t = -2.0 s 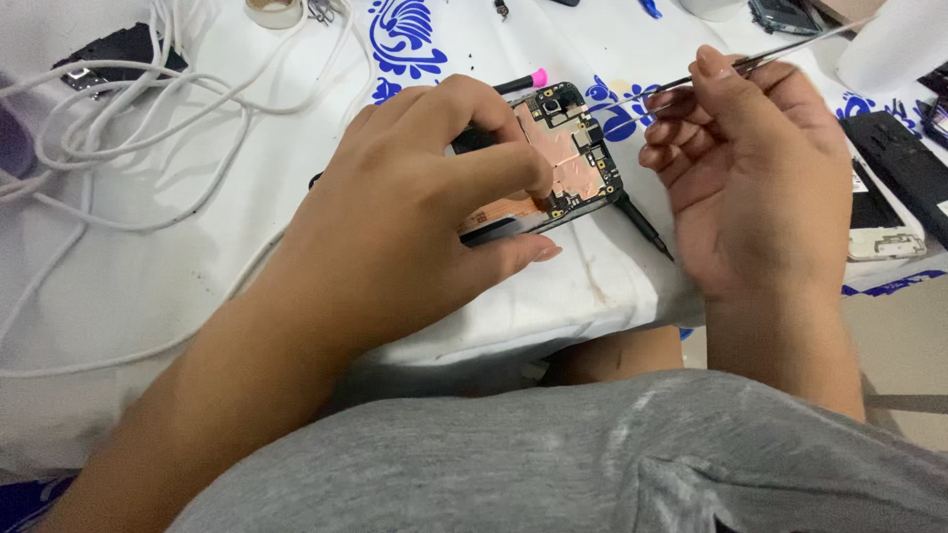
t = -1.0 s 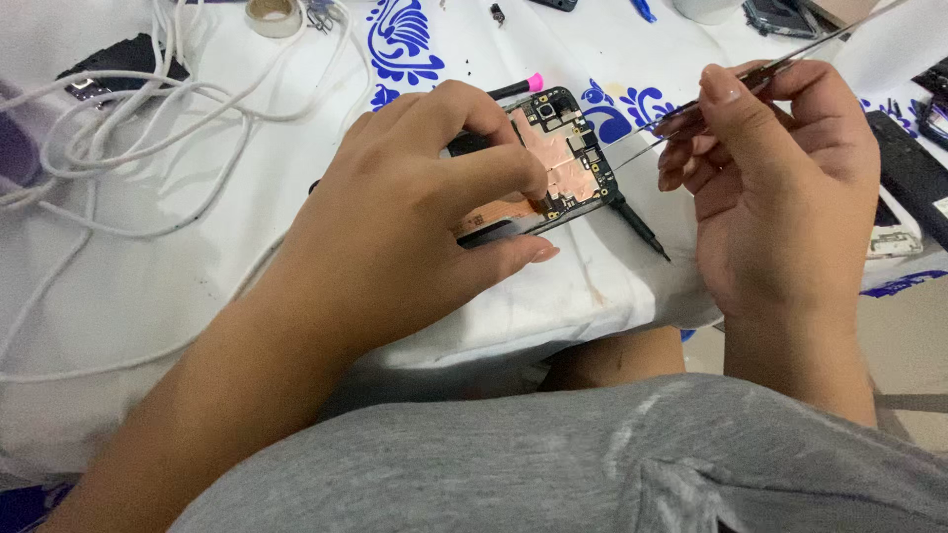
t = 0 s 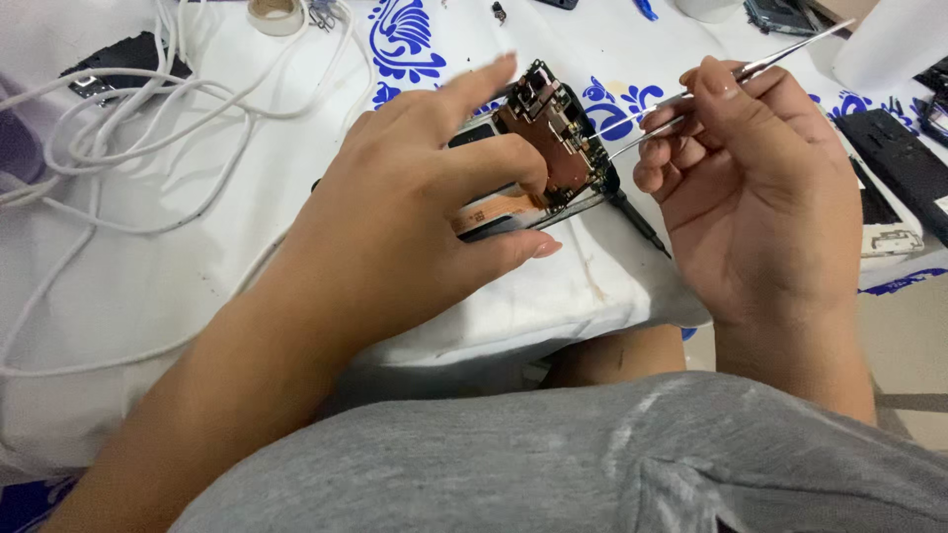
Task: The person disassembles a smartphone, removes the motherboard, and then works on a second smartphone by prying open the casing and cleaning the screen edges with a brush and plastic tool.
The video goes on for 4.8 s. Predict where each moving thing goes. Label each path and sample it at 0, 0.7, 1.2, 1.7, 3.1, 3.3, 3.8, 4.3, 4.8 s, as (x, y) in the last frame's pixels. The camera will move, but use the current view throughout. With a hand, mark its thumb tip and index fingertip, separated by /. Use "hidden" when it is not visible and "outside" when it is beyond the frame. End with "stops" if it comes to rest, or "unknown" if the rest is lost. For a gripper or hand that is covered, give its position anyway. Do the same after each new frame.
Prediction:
thin metal pry tool: (726, 86) (670, 160) (614, 104) stops
motherboard with copper shielding: (557, 136) (559, 136) (557, 137) (562, 139) (530, 112) (513, 114) (493, 130) (490, 137) (452, 102)
black smartphone frame: (489, 201) (490, 201) (488, 203) (486, 204) (455, 218) stops
left hand: (546, 254)/(528, 197) (543, 248)/(528, 189) (537, 256)/(526, 194) (544, 253)/(541, 184) (530, 129)/(514, 130) (524, 116)/(502, 108) (487, 131)/(457, 97) (496, 161)/(469, 101) (468, 124)/(444, 85)
right hand: (729, 78)/(700, 88) (651, 128)/(676, 122) (586, 169)/(597, 192) (599, 163)/(605, 187) (589, 157)/(570, 157) (611, 120)/(611, 118) (543, 201)/(539, 206) stops

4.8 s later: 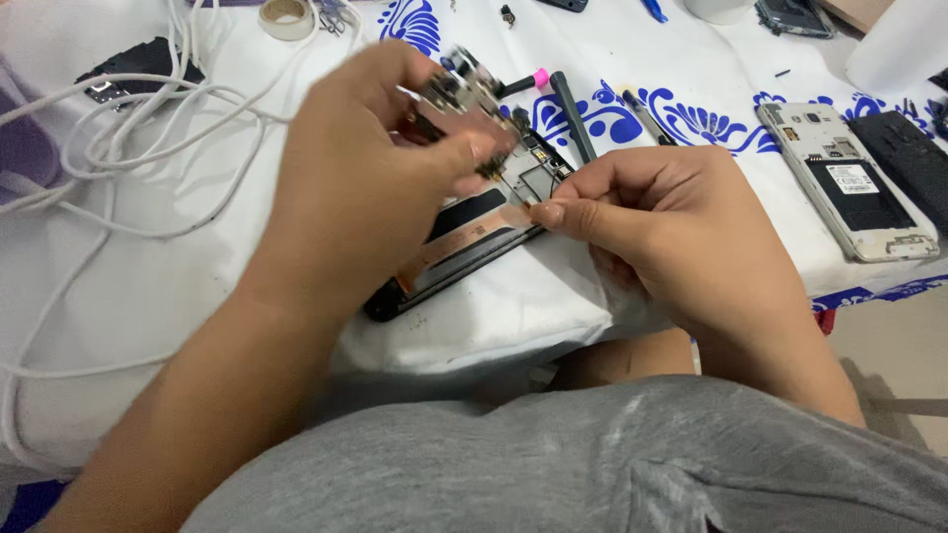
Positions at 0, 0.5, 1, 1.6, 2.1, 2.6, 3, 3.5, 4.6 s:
motherboard with copper shielding: (464, 111) (458, 93) (458, 94) (442, 154) (435, 188) (430, 194) (438, 192) (445, 220) (446, 168)
black smartphone frame: (471, 231) (471, 231) (471, 231) (471, 231) (471, 231) (471, 231) (471, 231) (471, 231) (457, 161)
left hand: (480, 132)/(456, 95) (471, 108)/(453, 81) (467, 105)/(450, 76) (440, 111)/(428, 111) (434, 155)/(412, 143) (440, 214)/(412, 163) (455, 227)/(413, 166) (477, 275)/(396, 136) (462, 245)/(363, 71)
right hand: (555, 206)/(553, 215) (564, 175)/(565, 186) (567, 197)/(574, 190) (630, 129)/(634, 130) (605, 154)/(608, 147) (595, 160)/(597, 155) (593, 160)/(596, 155) (591, 160)/(592, 157) (611, 93)/(610, 78)

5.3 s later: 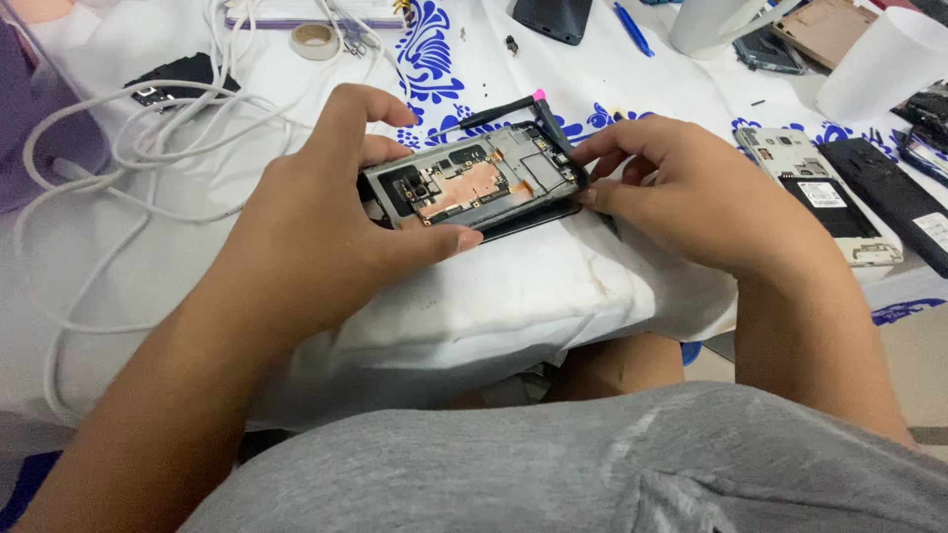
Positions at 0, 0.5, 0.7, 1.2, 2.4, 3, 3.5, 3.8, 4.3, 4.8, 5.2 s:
motherboard with copper shielding: (456, 187) (461, 205) (455, 227) (479, 254) (563, 50) (643, 66) (654, 60) (649, 72) stops
black smartphone frame: (470, 181) (468, 204) (462, 226) (475, 262) (566, 58) (647, 67) (662, 63) (661, 75) stops
silver-white smartphone without back cover: (819, 194) (819, 194) (819, 194) (819, 194) (819, 194) (819, 194) (819, 194) (822, 178) (845, 134) (650, 100) (510, 181)
left hand: (471, 247)/(401, 117) (429, 275)/(380, 163) (455, 318)/(399, 141) (393, 347)/(413, 217) (447, 58)/(467, 72) (562, 40)/(564, 59) (606, 32)/(587, 48) (619, 42)/(572, 54) (583, 110)/(568, 97) (472, 105)/(460, 136) (379, 128)/(372, 146)
right hand: (592, 196)/(581, 169) (598, 198)/(595, 180) (580, 218)/(576, 196) (589, 229)/(594, 217) (780, 118)/(761, 119) (906, 172)/(899, 168) (793, 235)/(856, 179) (802, 228)/(868, 191) (945, 125)/outside (803, 80)/(684, 119) (571, 234)/(619, 72)

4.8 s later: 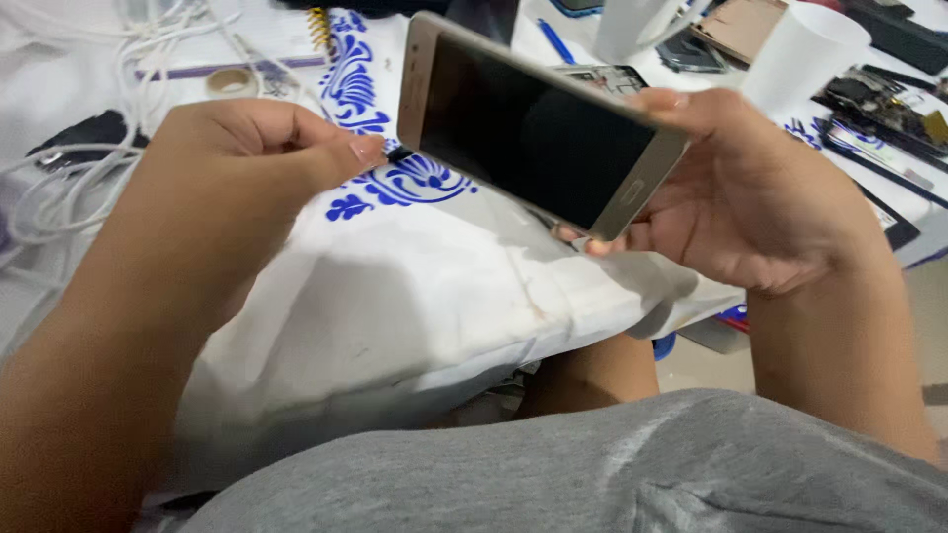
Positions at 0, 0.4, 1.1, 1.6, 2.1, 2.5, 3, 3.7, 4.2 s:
silver-white smartphone without back cover: (536, 130) (411, 221) (408, 230) (408, 230) (416, 233) (408, 220) (393, 217) stops
dark gray screwdriver: (502, 185) (502, 185) (502, 185) (515, 184) (534, 175) (541, 163) (594, 144) (613, 144) (605, 144)
left hand: (366, 151)/(365, 179) (272, 184)/(273, 199) (355, 253)/(298, 169) (369, 261)/(301, 156) (378, 264)/(293, 144) (304, 216)/(294, 157) (316, 275)/(296, 162) (320, 275)/(301, 168) (323, 275)/(301, 172)
right hand: (656, 107)/(574, 143) (473, 267)/(495, 111) (524, 192)/(529, 167) (549, 213)/(534, 173) (557, 183)/(535, 164) (561, 191)/(545, 170) (593, 155)/(582, 166) (583, 174)/(744, 68) (580, 189)/(750, 77)

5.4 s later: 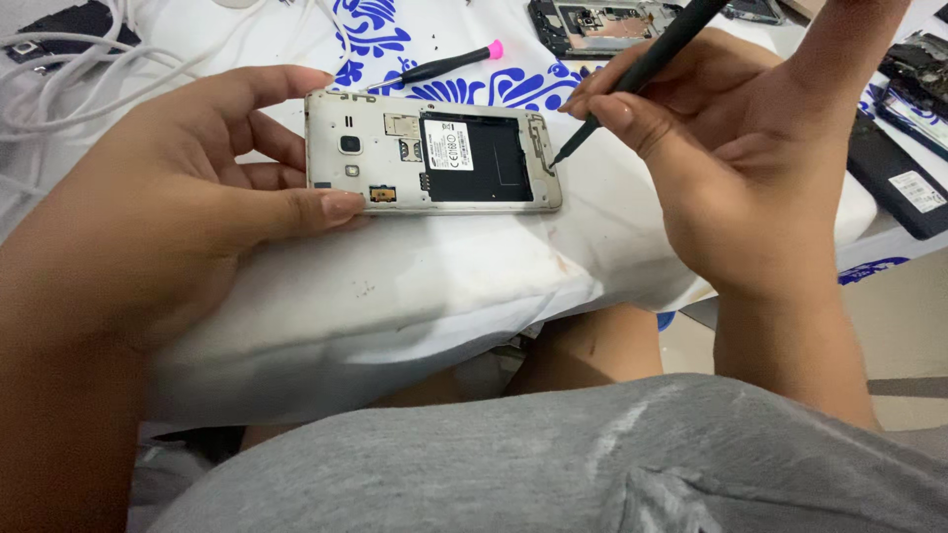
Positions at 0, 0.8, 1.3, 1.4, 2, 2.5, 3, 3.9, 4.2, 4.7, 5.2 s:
silver-white smartphone without back cover: (434, 152) (432, 158) (433, 156) (430, 169) (482, 201) (476, 204) (484, 219) (444, 200) (441, 200) stops
dark gray screwdriver: (649, 65) (627, 51) (608, 33) (620, 28) (633, 73) (676, 39) (645, 15) (727, 40) (608, 131) (583, 162) (583, 162)
small black screwdriver with pink cap: (441, 67) (441, 67) (441, 67) (441, 67) (441, 67) (441, 67) (441, 67) (441, 67) (441, 67) (454, 74) outside
left hand: (352, 205)/(327, 90) (342, 203)/(326, 107) (355, 195)/(337, 102) (355, 217)/(309, 144) (535, 190)/(525, 144) (511, 205)/(537, 145) (608, 140)/(584, 120) (514, 271)/(475, 127) (502, 276)/(427, 149) (507, 267)/(390, 139) (513, 253)/(425, 146)
right hand: (620, 87)/outside (602, 75)/outside (599, 60)/outside (605, 53)/outside (613, 33)/(637, 60) (636, 59)/(631, 65) (616, 25)/outside (709, 24)/outside (593, 164)/(590, 96) (481, 102)/(455, 69) outside

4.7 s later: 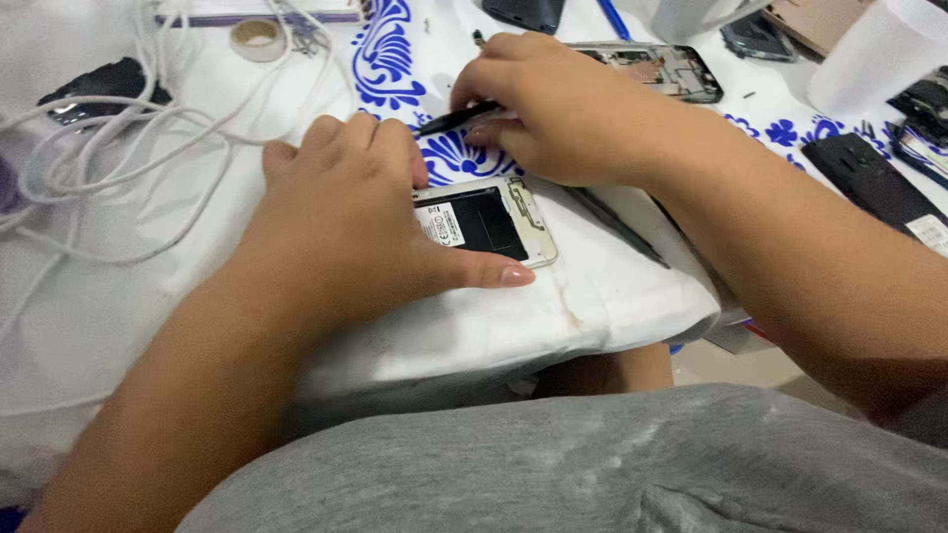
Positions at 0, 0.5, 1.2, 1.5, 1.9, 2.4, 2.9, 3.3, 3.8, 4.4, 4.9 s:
silver-white smartphone without back cover: (440, 227) (440, 232) (446, 257) (448, 255) (445, 258) (446, 255) (446, 257) (445, 257) (441, 269) (452, 268) (452, 268)
small black screwdriver with pink cap: (452, 120) (604, 39) (645, 119) (627, 138) (626, 145) (630, 147) (634, 154) (623, 155) (608, 155) (604, 130) (603, 132)
left hand: (508, 292)/(395, 173) (513, 279)/(428, 179) (500, 229)/(426, 191) (482, 217)/(414, 205) (490, 207)/(421, 199) (484, 208)/(417, 203) (486, 208)/(417, 201) (484, 212)/(416, 202) (473, 220)/(410, 203) (482, 218)/(417, 201) (480, 222)/(415, 205)
right hand: (481, 136)/(455, 106) outside/(584, 33) (688, 83)/(694, 104) (637, 137)/(729, 33) (633, 141)/(723, 45) (637, 161)/(740, 80) (633, 172)/(735, 100) (593, 179)/(720, 63) (577, 195)/(711, 36) (591, 153)/outside (593, 154)/outside

